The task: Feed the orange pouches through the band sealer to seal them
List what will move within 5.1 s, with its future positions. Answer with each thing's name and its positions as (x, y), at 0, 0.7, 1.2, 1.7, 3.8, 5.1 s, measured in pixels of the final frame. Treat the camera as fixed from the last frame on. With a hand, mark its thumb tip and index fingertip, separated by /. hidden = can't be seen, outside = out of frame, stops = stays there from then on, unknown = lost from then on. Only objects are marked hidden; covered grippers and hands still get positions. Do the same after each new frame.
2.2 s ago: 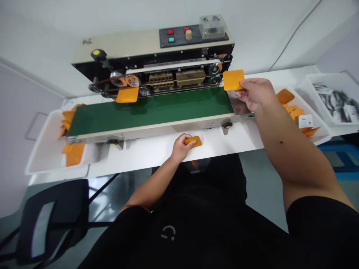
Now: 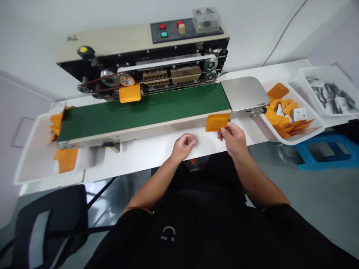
orange pouch: (218, 122) (224, 76) (204, 80) (204, 80) (204, 80) hidden
stack of orange and white pouches: hidden hidden hidden hidden (301, 96) (198, 140)
right hand: (221, 128)/(219, 126) (230, 81)/(233, 78) (223, 82)/(223, 79) (293, 103)/(294, 98) (299, 100)/(306, 93) (200, 144)/(201, 135)

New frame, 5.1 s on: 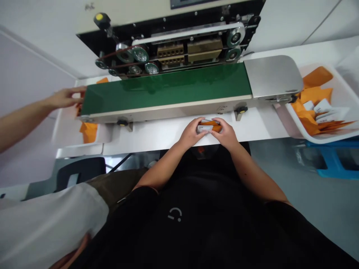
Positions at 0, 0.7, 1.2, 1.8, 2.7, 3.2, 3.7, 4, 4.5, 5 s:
white printed pouch: hidden hidden hidden (209, 128) (245, 86) (256, 52) (233, 54) (217, 58) stops
right hand: (210, 131)/(212, 121) (211, 130)/(212, 121) (213, 128)/(215, 120) (213, 125)/(216, 127) (245, 97)/(248, 94) (259, 59)/(260, 59) (237, 61)/(237, 58) (231, 66)/(232, 64) (216, 126)/(216, 122) (212, 130)/(214, 129)

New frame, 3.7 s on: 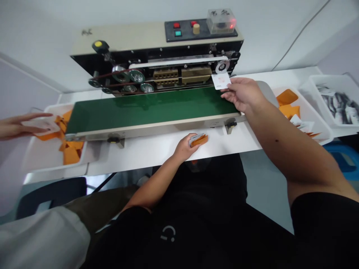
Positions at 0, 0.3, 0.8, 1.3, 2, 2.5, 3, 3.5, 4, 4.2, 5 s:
white printed pouch: (221, 81) (208, 83) (208, 83) (208, 83) (208, 83) (208, 83) (208, 83) hidden hidden hidden hidden
orange pouch: hidden hidden (201, 141) (200, 140) (201, 143) (238, 95) (235, 79) (216, 81) (78, 105) stops
right hand: (225, 86)/(225, 83) (220, 90)/(221, 88) (209, 140)/(209, 136) (206, 144)/(208, 143) (212, 145)/(207, 145) (244, 103)/(246, 101) (245, 87)/(244, 83) (232, 85)/(229, 84) (214, 137)/(212, 132) (207, 145)/(206, 140) (210, 141)/(212, 138)

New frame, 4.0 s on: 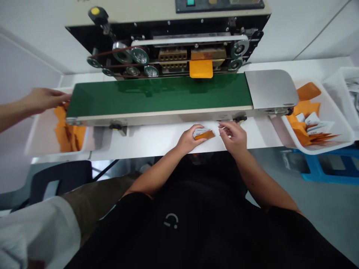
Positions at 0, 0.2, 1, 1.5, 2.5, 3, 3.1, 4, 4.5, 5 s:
orange pouch: (205, 136) (203, 135) (208, 136) (220, 133) (254, 63) (77, 85) stops
orange pouch: hidden hidden hidden hidden hidden hidden hidden (208, 134) (209, 138) (228, 134)
right hand: (220, 130)/(218, 125) (211, 138)/(211, 133) (215, 135)/(218, 132) (223, 134)/(220, 130) (256, 70)/(258, 70) (246, 76)/(250, 71) (246, 93)/(252, 87) (210, 136)/(212, 134) (213, 140)/(215, 138) (234, 138)/(234, 134)

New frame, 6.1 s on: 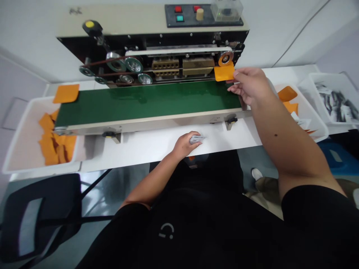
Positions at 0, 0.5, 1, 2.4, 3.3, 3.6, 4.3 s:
orange pouch: (224, 72) (61, 94) (61, 94) (61, 94) (61, 94) (61, 94) hidden
white printed pouch: hidden hidden (196, 137) (212, 132) (235, 73) (221, 75) (187, 78)
right hand: (234, 74)/(233, 73) (215, 137)/(213, 134) (203, 144)/(203, 142) (215, 137)/(215, 135) (239, 81)/(238, 77) (228, 77)/(227, 76) (205, 140)/(206, 136)

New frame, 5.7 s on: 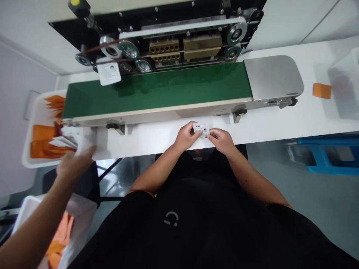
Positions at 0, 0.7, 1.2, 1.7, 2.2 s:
white printed pouch: (201, 130) (217, 124) (265, 70) (248, 50) (223, 55)
right hand: (207, 136)/(206, 137) (227, 130)/(224, 131) (272, 82)/(276, 78) (259, 63)/(258, 57) (238, 64)/(238, 61)

